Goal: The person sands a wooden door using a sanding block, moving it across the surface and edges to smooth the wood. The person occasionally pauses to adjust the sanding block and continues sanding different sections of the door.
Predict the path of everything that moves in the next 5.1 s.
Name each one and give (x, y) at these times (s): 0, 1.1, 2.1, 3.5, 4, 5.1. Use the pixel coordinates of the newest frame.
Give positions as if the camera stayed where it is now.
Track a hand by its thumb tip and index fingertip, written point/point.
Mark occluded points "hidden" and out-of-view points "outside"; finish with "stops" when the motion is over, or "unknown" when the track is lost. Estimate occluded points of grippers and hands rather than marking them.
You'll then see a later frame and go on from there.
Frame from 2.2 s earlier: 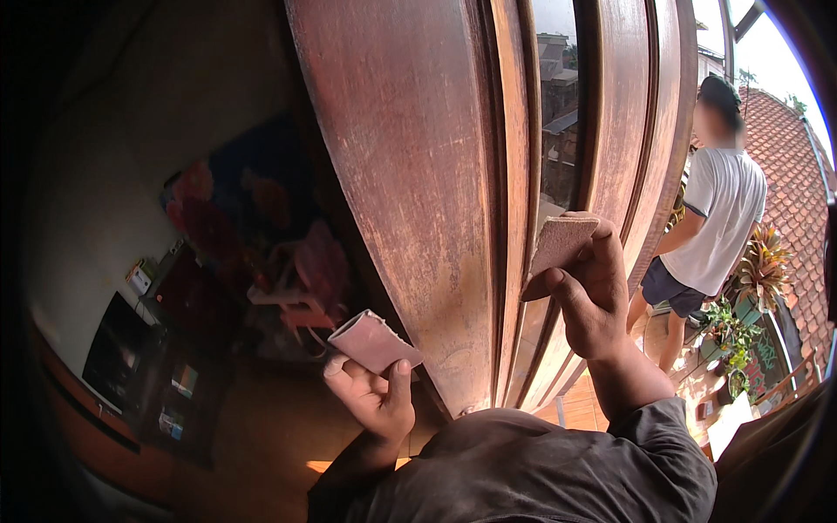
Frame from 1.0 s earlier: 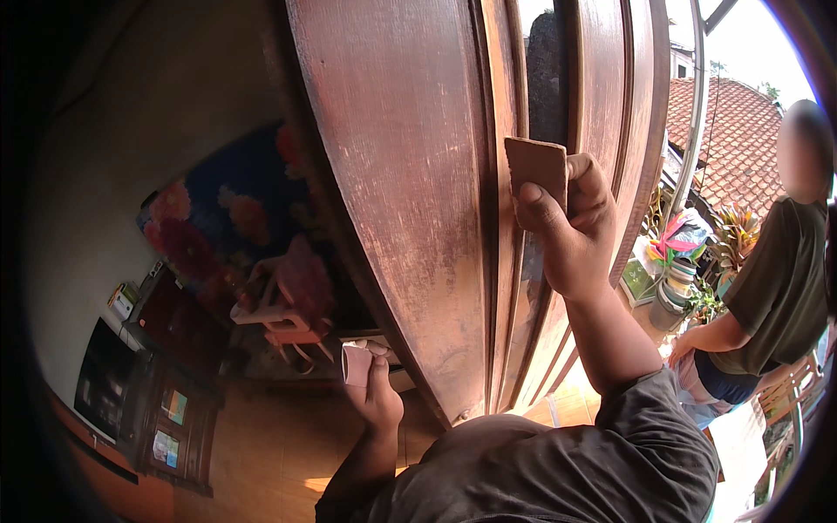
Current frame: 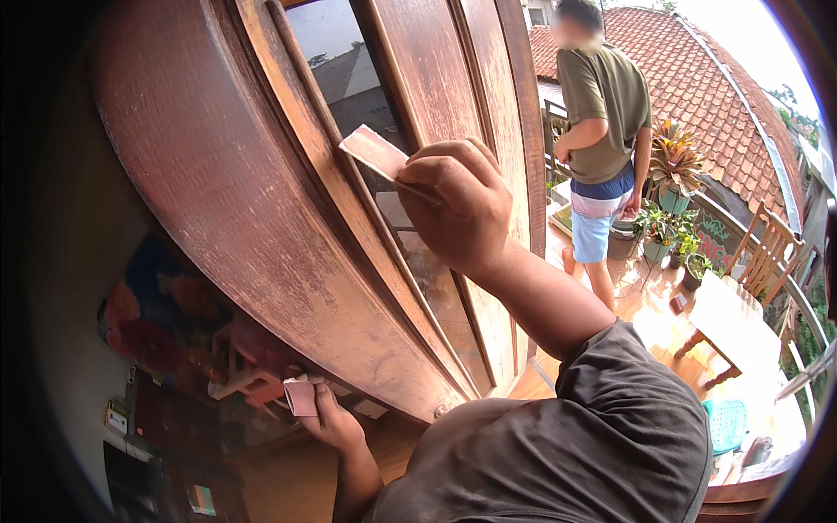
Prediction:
folded piece of sandpaper: (379, 157) (387, 219) (340, 172) (317, 125) (317, 135) (304, 103)
folded piece of sandpaper: (301, 397) (310, 379) (329, 377) (329, 380) stops
left hand: (315, 388)/(300, 373) (320, 375)/(306, 357) (339, 368)/(330, 346) (339, 370)/(335, 350) stops
right hand: (396, 183)/(405, 177) (379, 228)/(364, 194) (319, 165)/(325, 162) (294, 110)/(301, 100) (299, 117)/(299, 108) (284, 94)/(293, 87)

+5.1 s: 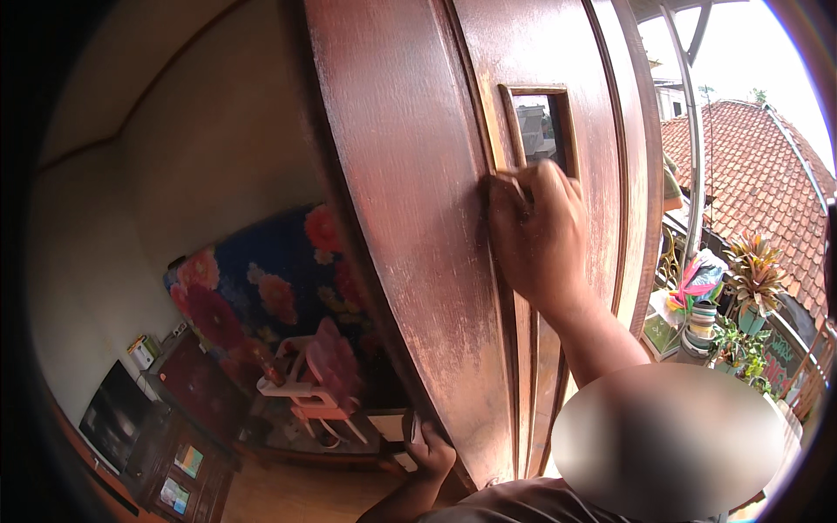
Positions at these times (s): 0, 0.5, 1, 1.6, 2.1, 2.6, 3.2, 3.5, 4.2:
folded piece of sandpaper: (513, 190) (516, 227) (520, 268) (522, 293) (522, 314) (510, 334) (500, 259) (519, 377) (503, 304)
folded piece of sandpaper: (412, 429) (410, 428) (412, 425) (417, 422) (413, 418) (400, 398) (411, 406) stops
left hand: (425, 419)/(432, 402) (425, 419)/(433, 404) (427, 419)/(435, 403) (429, 416)/(431, 397) (425, 414)/(428, 396) (420, 400)/(395, 380) (443, 401)/(406, 385) (441, 401)/(406, 385) (430, 407)/(389, 384)
right hand: (497, 174)/(506, 171) (503, 207)/(511, 202) (502, 244)/(512, 238) (508, 272)/(517, 270) (511, 298)/(521, 307) (505, 329)/(509, 326) (499, 278)/(508, 278) (511, 358)/(517, 359) (502, 319)/(505, 318)

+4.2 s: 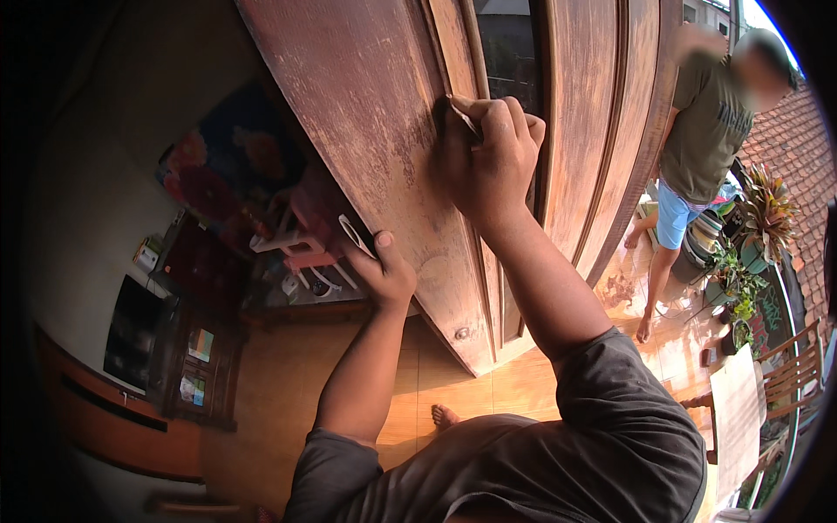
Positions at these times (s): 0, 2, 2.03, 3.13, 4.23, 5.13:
folded piece of sandpaper: (462, 116) (457, 227) (461, 233) (481, 231) (455, 77) hidden
left hand: (379, 234)/(341, 210) (367, 239)/(329, 211) (366, 242)/(331, 212) (365, 240)/(324, 217) (381, 241)/(339, 215) (381, 237)/(350, 211)
right hand: (461, 136)/(461, 131) (465, 239)/(468, 238) (466, 240)/(468, 239) (469, 231)/(482, 221) (445, 80)/(454, 75) outside

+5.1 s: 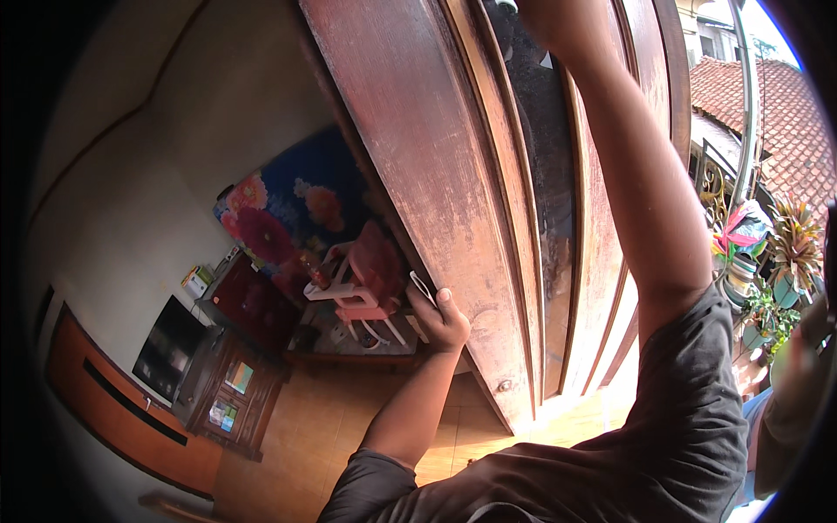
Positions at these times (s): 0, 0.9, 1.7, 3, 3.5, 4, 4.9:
folded piece of sandpaper: (422, 289) (411, 290) (430, 48) (504, 240) (487, 182) (442, 38) (494, 424)
left hand: (441, 291)/(414, 268) (432, 291)/(404, 273) (415, 65)/(426, 5) (485, 249)/(497, 196) (469, 187)/(482, 132) (415, 43)/outside (498, 429)/(500, 420)
right hand: outside (552, 405)/(558, 406) (581, 422)/(585, 421) (599, 432)/(599, 438) (612, 436)/(611, 441) (616, 433)/(615, 438) (600, 430)/(600, 433)

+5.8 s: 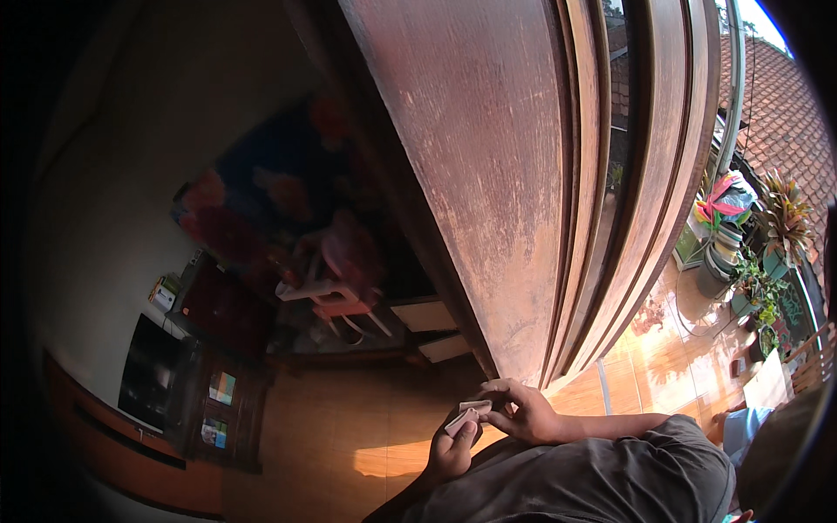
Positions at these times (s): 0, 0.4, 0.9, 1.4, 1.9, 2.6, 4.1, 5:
folded piece of sandpaper: (476, 408) (463, 389) (525, 368) (481, 396) (435, 384) (505, 354) (535, 329) (513, 335)
folded piece of sandpaper: (460, 422) (468, 424) (530, 407) (551, 369) (564, 280) (549, 331) (566, 348) (582, 320)
left hand: (469, 421)/(482, 406) (469, 432)/(468, 386) (534, 412)/(526, 363) (498, 401)/(490, 383) (453, 389)/(439, 375) (526, 363)/(519, 339) (547, 339)/(553, 336) (528, 339)/(523, 322)
right hand: (484, 415)/(483, 386) (497, 428)/(485, 395) (545, 405)/(540, 388) (556, 368)/(563, 356) (575, 293)/(579, 274) (566, 335)/(561, 300) (571, 359)/(580, 328) (602, 315)/(560, 322)

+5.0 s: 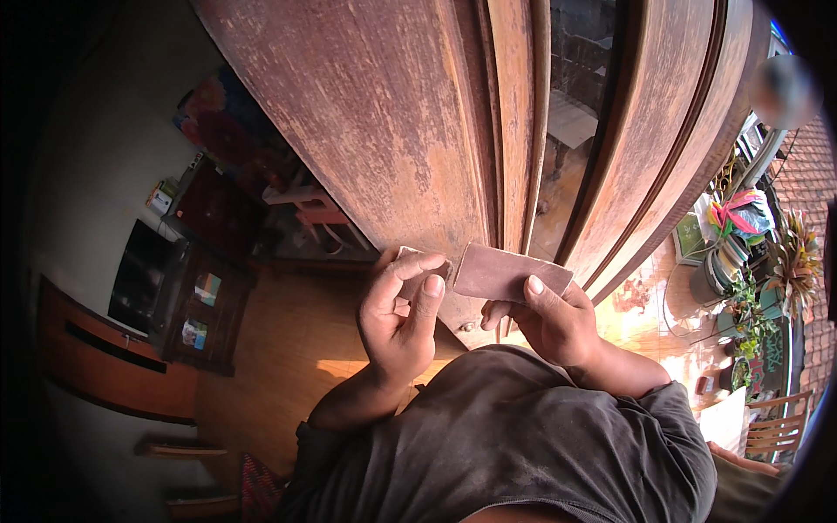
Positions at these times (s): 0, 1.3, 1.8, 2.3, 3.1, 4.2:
folded piece of sandpaper: (422, 271) (443, 290) (479, 290) (483, 255) (431, 292) (485, 250)
folded piece of sandpaper: (510, 276) (438, 323) (444, 330) (399, 318) (381, 328) (409, 315)
left hand: (438, 280)/(437, 259) (442, 316)/(453, 280) (431, 320)/(472, 266) (388, 317)/(427, 275) (432, 291)/(412, 281) (447, 306)/(435, 290)
right hand: (533, 278)/(487, 271) (495, 338)/(476, 318) (485, 322)/(483, 276) (497, 264)/(491, 251) (456, 330)/(466, 255) (478, 254)/(537, 215)

